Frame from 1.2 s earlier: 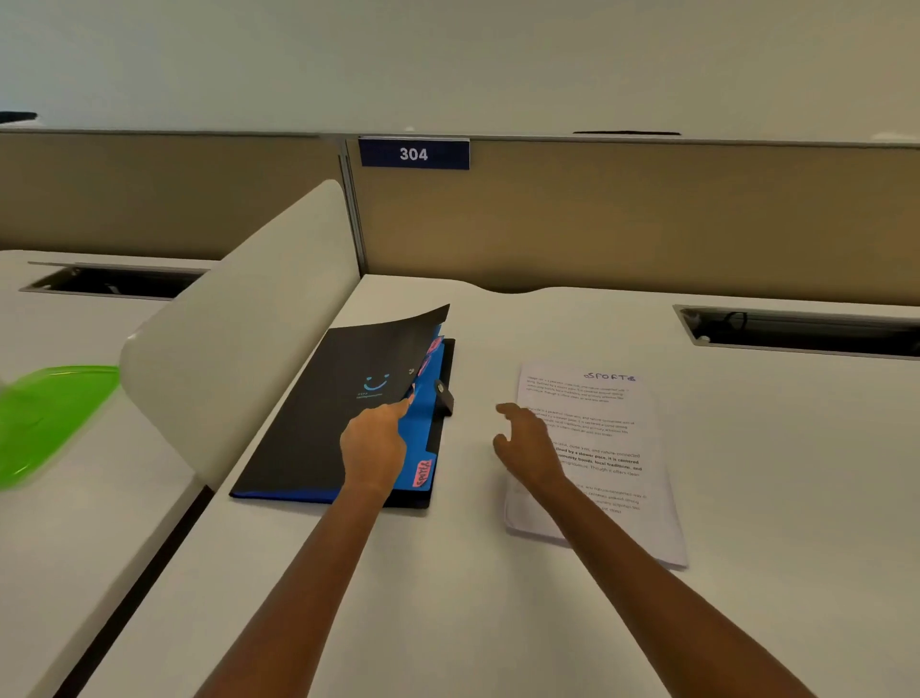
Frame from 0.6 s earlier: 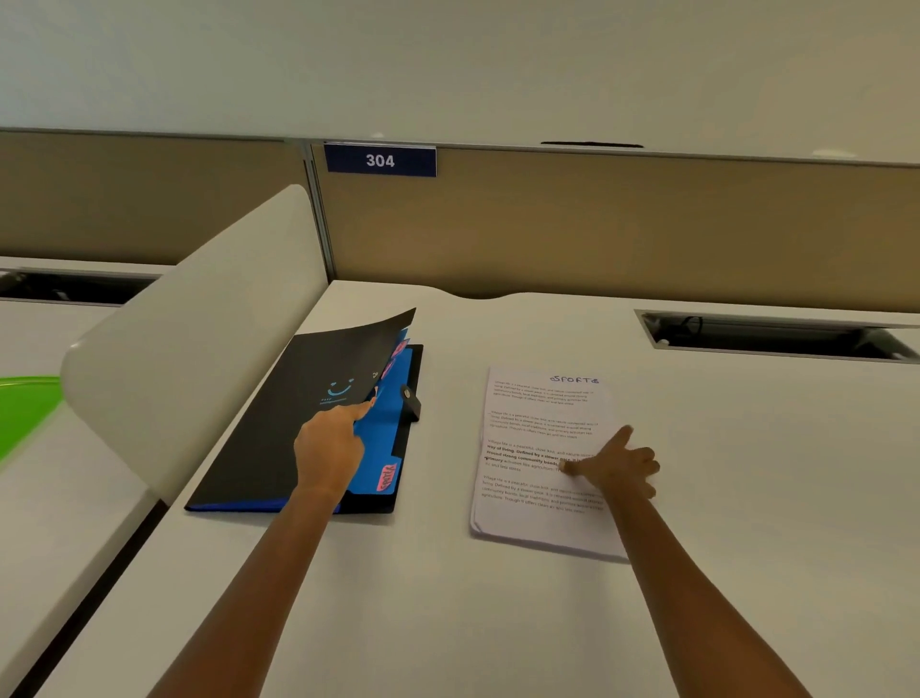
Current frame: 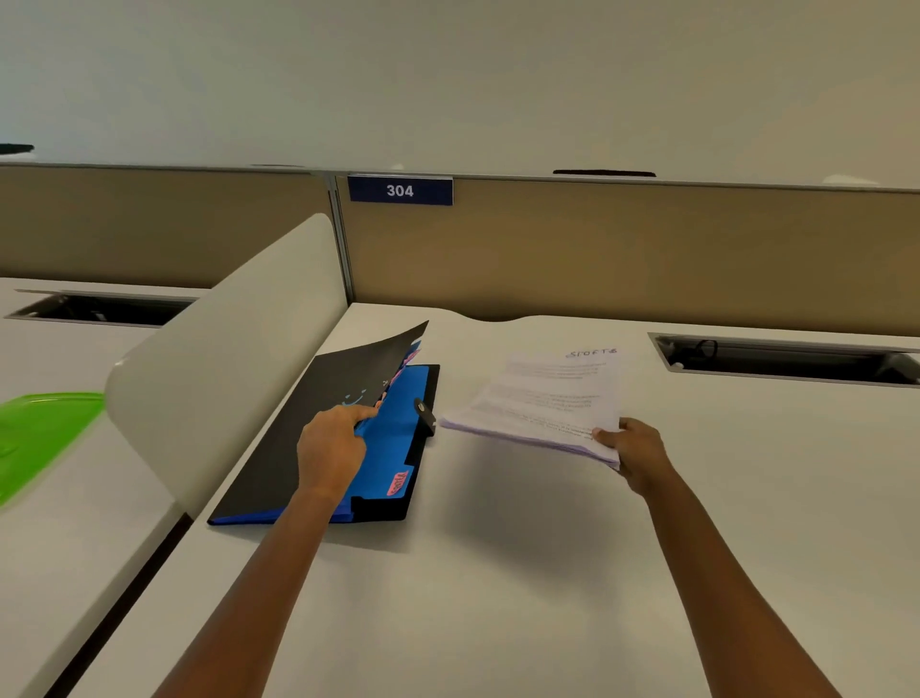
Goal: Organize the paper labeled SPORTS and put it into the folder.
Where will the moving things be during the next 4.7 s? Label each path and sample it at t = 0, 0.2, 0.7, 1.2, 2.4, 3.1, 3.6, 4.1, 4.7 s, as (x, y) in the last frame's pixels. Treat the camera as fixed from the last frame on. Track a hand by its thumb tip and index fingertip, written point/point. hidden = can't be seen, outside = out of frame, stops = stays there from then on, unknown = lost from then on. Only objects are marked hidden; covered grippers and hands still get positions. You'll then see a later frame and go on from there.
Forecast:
black and blue smiley folder: (333, 429) (333, 426) (347, 434) (360, 432) (379, 439) (431, 447) (438, 447) stops
paper stack labeled SPORTS: (546, 402) (502, 382) (436, 419) (420, 442) hidden hidden hidden hidden hidden
left hand: (351, 426)/(370, 400) (353, 418)/(368, 394) (367, 434)/(377, 405) (398, 431)/(400, 412) (428, 442)/(429, 431) (487, 460)/(470, 438) (460, 465)/(441, 463) (460, 459)/(444, 428) (459, 460)/(443, 428)
right hand: (594, 436)/(599, 428) (553, 416)/(556, 412) (488, 413)/(492, 407) (431, 428)/(442, 429) (492, 429)/(494, 427) (535, 415)/(538, 413) (504, 422)/(506, 431) (503, 438)/(500, 440) (488, 451)/(495, 423)

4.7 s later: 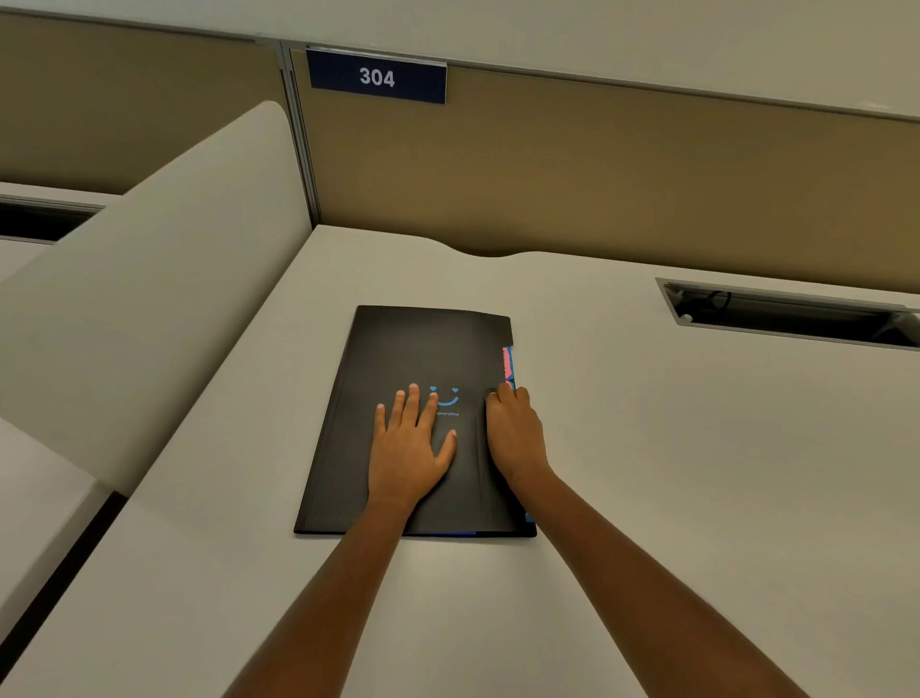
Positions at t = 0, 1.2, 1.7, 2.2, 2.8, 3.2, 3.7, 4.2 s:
black and blue smiley folder: (425, 412) (425, 410) (424, 410) (424, 410) (425, 411) (425, 410) (427, 411) (510, 427)
left hand: (452, 430)/(430, 387) (451, 426)/(431, 386) (450, 430)/(431, 387) (449, 430)/(431, 387) (446, 425)/(431, 389) (438, 425)/(430, 390) (360, 415)/(332, 391) (425, 418)/(422, 412)
right hand: (482, 414)/(490, 381) (492, 408)/(496, 389) (490, 422)/(495, 399) (506, 413)/(497, 396) (508, 412)/(498, 387) (501, 406)/(505, 383) (509, 426)/(517, 425) (595, 450)/(602, 459)

